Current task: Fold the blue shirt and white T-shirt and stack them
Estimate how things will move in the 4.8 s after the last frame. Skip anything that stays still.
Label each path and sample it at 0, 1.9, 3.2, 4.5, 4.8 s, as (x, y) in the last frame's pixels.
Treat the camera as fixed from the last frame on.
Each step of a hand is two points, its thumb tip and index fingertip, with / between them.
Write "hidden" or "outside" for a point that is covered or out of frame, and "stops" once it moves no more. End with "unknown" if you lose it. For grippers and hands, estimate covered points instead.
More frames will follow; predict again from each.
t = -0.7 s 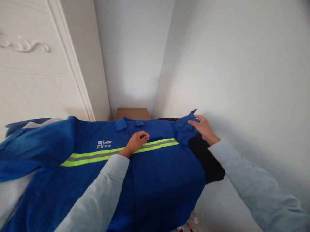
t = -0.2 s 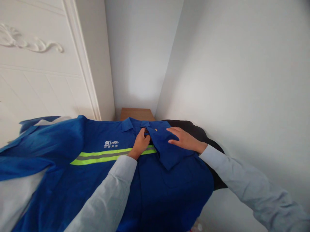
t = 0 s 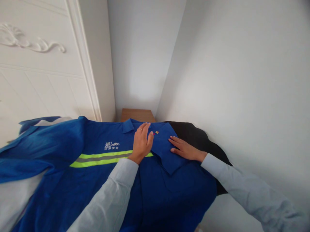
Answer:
blue work shirt with reflective stripe: (143, 177) (135, 182) (141, 183) (142, 184) (140, 184)
white T-shirt: (17, 198) (17, 198) (17, 198) (17, 198) (22, 160)
left hand: (152, 134)/(152, 125) (31, 129)/(6, 136) (111, 143)/(103, 143) (118, 138)/(111, 132) (88, 130)/(89, 124)
right hand: (170, 150)/(167, 140) (148, 135)/(147, 131) (148, 135)/(148, 130) (151, 139)/(150, 133) (151, 140)/(150, 134)

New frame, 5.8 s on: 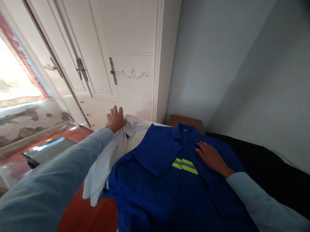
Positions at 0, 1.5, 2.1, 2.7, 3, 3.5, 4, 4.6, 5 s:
blue work shirt with reflective stripe: (177, 184) (177, 184) (177, 184) (177, 184) (177, 184) (177, 184) (177, 184) (178, 176) (177, 177)
white T-shirt: (108, 157) (112, 146) stops
left hand: (126, 118)/(122, 108) (168, 140)/(164, 132) (165, 137)/(160, 130) (164, 136)/(162, 132) (168, 143)/(169, 139) (159, 166)/(155, 151) (140, 179)/(136, 163) (137, 211)/(132, 198) (132, 212)/(126, 210)
right hand: (197, 150)/(196, 144) (192, 156)/(192, 148) (194, 150)/(196, 143) (184, 153)/(185, 145) (184, 153)/(185, 144) (184, 153)/(185, 144) (184, 168)/(183, 155) outside unknown

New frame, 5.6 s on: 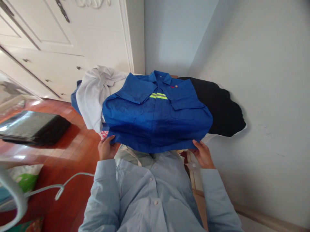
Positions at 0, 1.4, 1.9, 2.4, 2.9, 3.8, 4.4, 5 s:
blue work shirt with reflective stripe: (157, 116) (158, 116) (159, 120) (155, 113) (170, 77) (157, 92) (158, 91) (157, 86)
left hand: (115, 136)/(110, 135) (111, 131)/(107, 127) (101, 127)/(102, 128) unknown
right hand: (193, 141)/(193, 139) (219, 138)/(221, 131) (215, 131)/(214, 130) (228, 93)/(225, 93) (239, 53)/(240, 56) (186, 75)/(187, 77) (191, 74)/(192, 76) (172, 71)/(173, 69)

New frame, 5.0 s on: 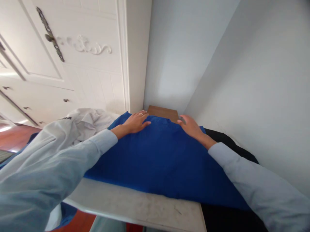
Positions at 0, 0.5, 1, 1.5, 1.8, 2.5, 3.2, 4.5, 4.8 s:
left hand: (150, 122)/(150, 115) (139, 123)/(135, 117) (134, 122)/(133, 117) (150, 142)/(148, 133) (123, 140)/(123, 131) (115, 141)/(113, 132) (158, 206)/(163, 183) (161, 132)/(163, 126) (156, 133)/(155, 126)
right hand: (178, 120)/(177, 116) (175, 133)/(174, 126) (193, 133)/(194, 128) (155, 163)/(155, 144) (193, 161)/(189, 147) (210, 161)/(205, 149) (170, 216)/(162, 179) (163, 147)/(161, 134) (161, 136)/(162, 128)

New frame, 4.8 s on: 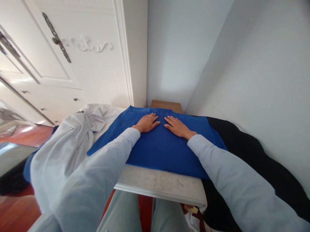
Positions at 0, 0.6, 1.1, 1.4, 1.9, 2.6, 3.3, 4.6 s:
left hand: (159, 122)/(158, 116) (136, 117)/(133, 113) (136, 116)/(133, 113) (135, 116)/(133, 113) (135, 116)/(133, 113) (135, 116)/(132, 112) (135, 116)/(132, 113) (131, 171)/(137, 160)
right hand: (164, 125)/(164, 118) (191, 126)/(193, 120) stops

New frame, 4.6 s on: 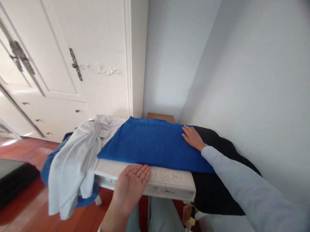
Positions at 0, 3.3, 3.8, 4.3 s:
blue work shirt with reflective stripe: (155, 144) (230, 176) (210, 170) (221, 164)
left hand: (137, 166)/(140, 159) (190, 105)/(190, 102) (181, 118)/(179, 117) (191, 131)/(190, 128)

